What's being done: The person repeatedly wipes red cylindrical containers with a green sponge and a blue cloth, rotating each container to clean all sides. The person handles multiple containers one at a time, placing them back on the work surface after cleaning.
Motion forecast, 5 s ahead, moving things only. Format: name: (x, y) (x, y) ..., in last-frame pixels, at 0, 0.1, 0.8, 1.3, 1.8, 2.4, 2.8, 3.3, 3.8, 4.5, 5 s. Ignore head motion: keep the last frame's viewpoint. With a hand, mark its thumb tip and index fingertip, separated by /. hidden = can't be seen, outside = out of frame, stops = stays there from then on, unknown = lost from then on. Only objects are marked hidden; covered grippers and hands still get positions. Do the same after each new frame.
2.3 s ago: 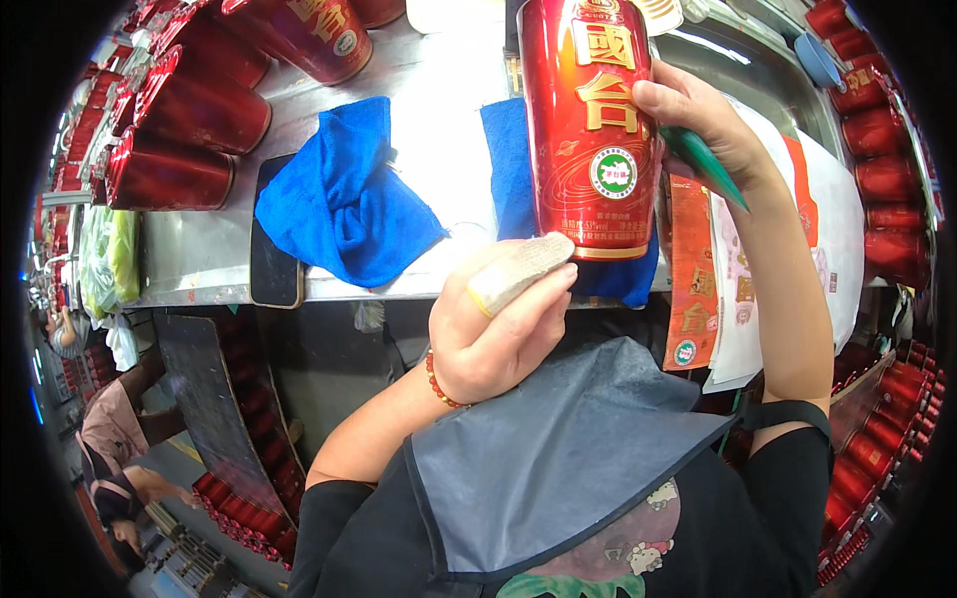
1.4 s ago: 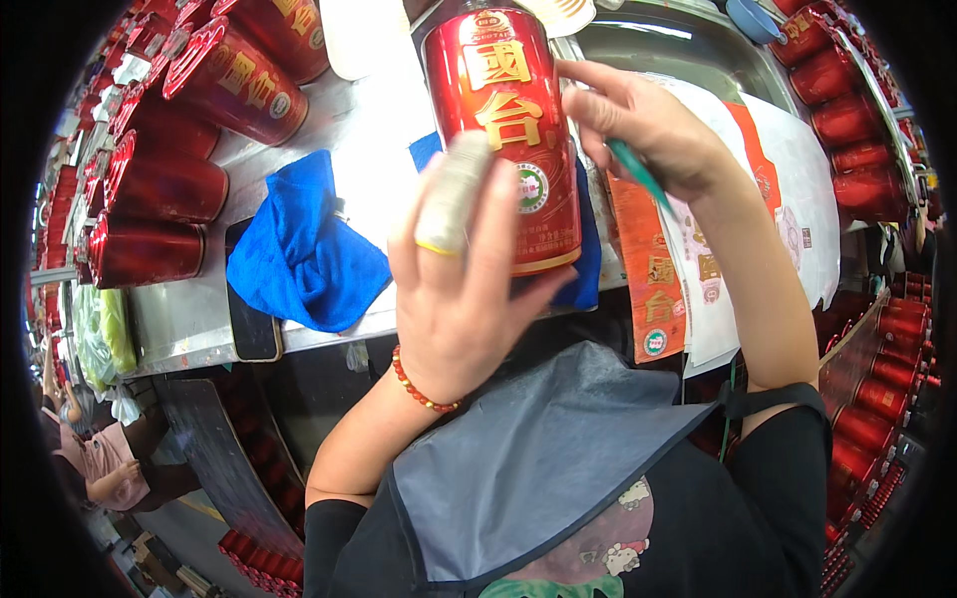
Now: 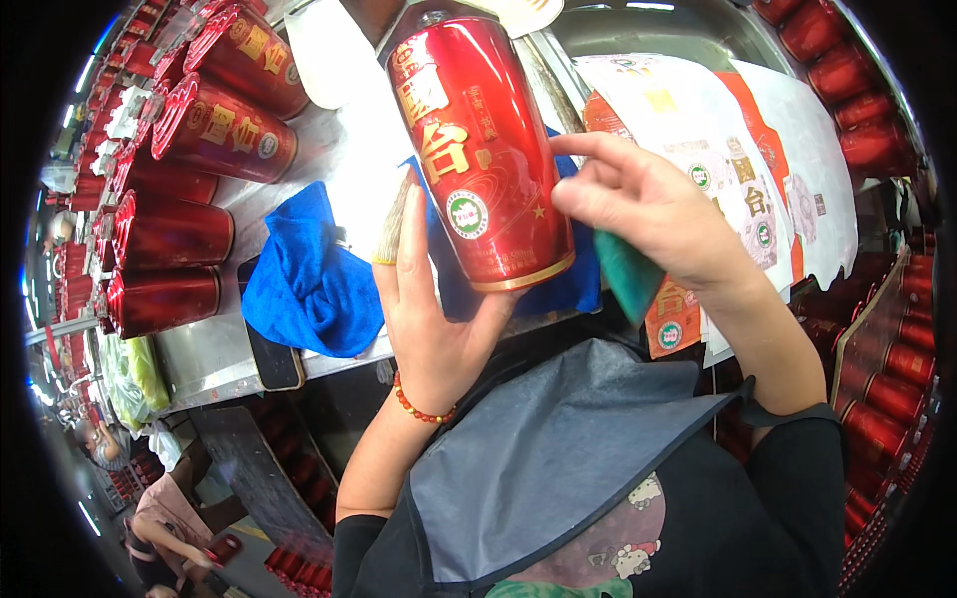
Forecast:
flat green scraper: (627, 272) (652, 192) (601, 145) (545, 66) (586, 251) (622, 103) (571, 115) (577, 116) (560, 106) (566, 106) (568, 117)
thin gold strip: (526, 280) (527, 280) (533, 281) (535, 281) (509, 282) (528, 271) (540, 266) (537, 262) (539, 259) (549, 258) (557, 260)
left hand: (514, 272)/(414, 182) (515, 277)/(415, 188) (530, 265)/(434, 172) (544, 265)/(411, 161) (533, 262)/(407, 154) (499, 287)/(435, 219) (483, 323)/(510, 305) (484, 322)/(510, 300) (498, 322)/(525, 301) (509, 323)/(539, 304) (495, 322)/(534, 306)
right hand: (557, 187)/(544, 150) (625, 120)/(582, 125) (588, 156)/(579, 126) (549, 88)/(532, 55) (631, 266)/(595, 253) (569, 42)/(564, 89) (482, 107)/(472, 102) (474, 112)/(474, 90) (446, 114)/(453, 80) (455, 100)/(428, 97) (465, 114)/(426, 97)

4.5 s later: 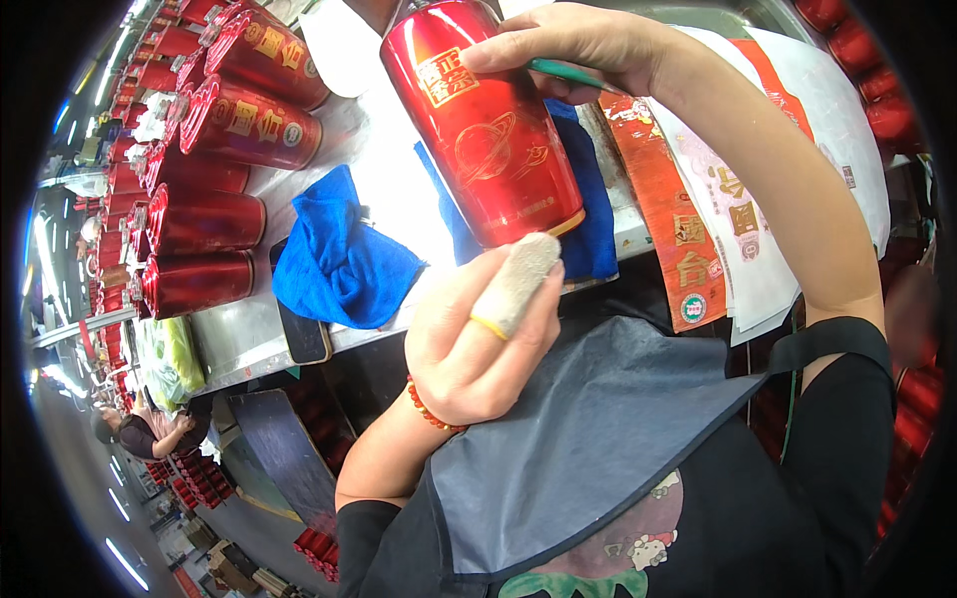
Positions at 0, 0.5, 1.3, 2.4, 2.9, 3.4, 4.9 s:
red bottle with gold lettering: (481, 120) (479, 119) (476, 126) (479, 125) (478, 126) (491, 127) (507, 118)
flat green scraper: (571, 75) (568, 82) (566, 82) (570, 82) (569, 81) (581, 77) (663, 202)
thin gold strip: (565, 226) (566, 225) (560, 229) (548, 236) (532, 242) (544, 245) (550, 231)
left hand: (524, 291)/(551, 269) (511, 289)/(547, 271) (505, 307)/(530, 282) (481, 326)/(496, 296) (475, 344)/(491, 311) (477, 314)/(486, 280) (519, 298)/(505, 281)
right hand: (457, 74)/(439, 76) (457, 83)/(434, 75) (448, 93)/(432, 78) (483, 75)/(440, 72) (456, 88)/(434, 79) (455, 80)/(445, 79) (606, 138)/(605, 97)

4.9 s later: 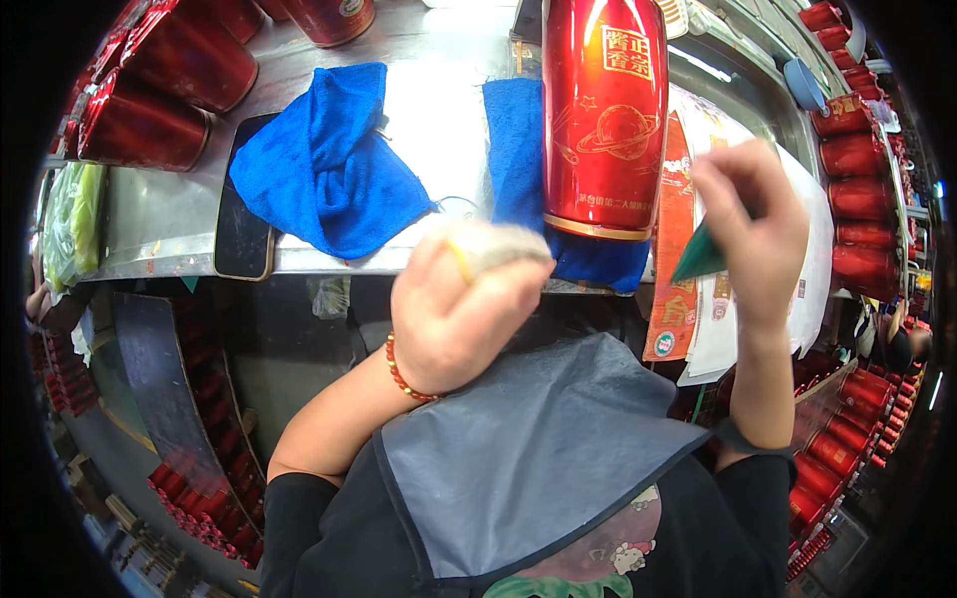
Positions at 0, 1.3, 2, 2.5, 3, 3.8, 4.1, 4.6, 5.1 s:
red bottle with gold lettering: (603, 112) (593, 85) (584, 80) (587, 93) (576, 84) (511, 48) (520, 46) (546, 48) (567, 83)
flat green scraper: (701, 251) (699, 358) (666, 287) (656, 297) (662, 362) (652, 394) (671, 397) (715, 402) (782, 408)
thin gold strip: (597, 230) (608, 143) (593, 176) (618, 216) (628, 296) hidden hidden hidden hidden
left hand: (526, 281)/(539, 260) (537, 190)/(509, 97) (524, 187)/(514, 120) (550, 214)/(517, 129) (520, 200)/(531, 148) (439, 147)/(446, 112) (470, 140)/(462, 94) (511, 145)/(497, 96) (522, 197)/(517, 101)
right hand: (682, 179)/(696, 148) (692, 308)/(705, 305) (633, 226)/(666, 177) (635, 236)/(666, 233) (637, 315)/(665, 319) (649, 370)/(651, 364) (669, 288)/(676, 294) (679, 292)/(684, 291) (773, 347)/(762, 337)

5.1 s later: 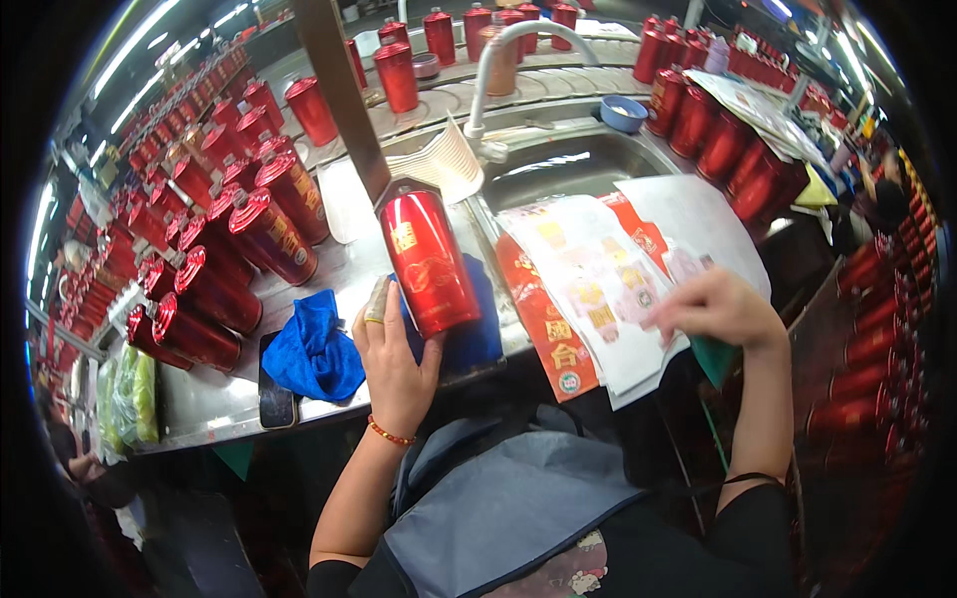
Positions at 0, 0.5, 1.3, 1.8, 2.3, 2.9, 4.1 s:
red bottle with gold lettering: (428, 257) (439, 265) (443, 269) (439, 264) (431, 265) stops
flat green scraper: (713, 356) (514, 206) (566, 205) (714, 254) (609, 306) (591, 320) (583, 339)
thin gold strip: hidden hidden (527, 169) (638, 281) (560, 269) (537, 291) (527, 306)
left hand: (429, 337)/(390, 284) (454, 348)/(408, 293) (454, 358)/(413, 297) (452, 353)/(411, 289) (448, 360)/(453, 333) (459, 356)/(452, 330) (451, 336)/(406, 304)
right hand: (656, 322)/(649, 323) (477, 184)/(510, 181) (537, 159)/(533, 163) (675, 196)/(661, 197) (567, 289)/(551, 293) (546, 302)/(533, 311) (536, 320)/(524, 326)

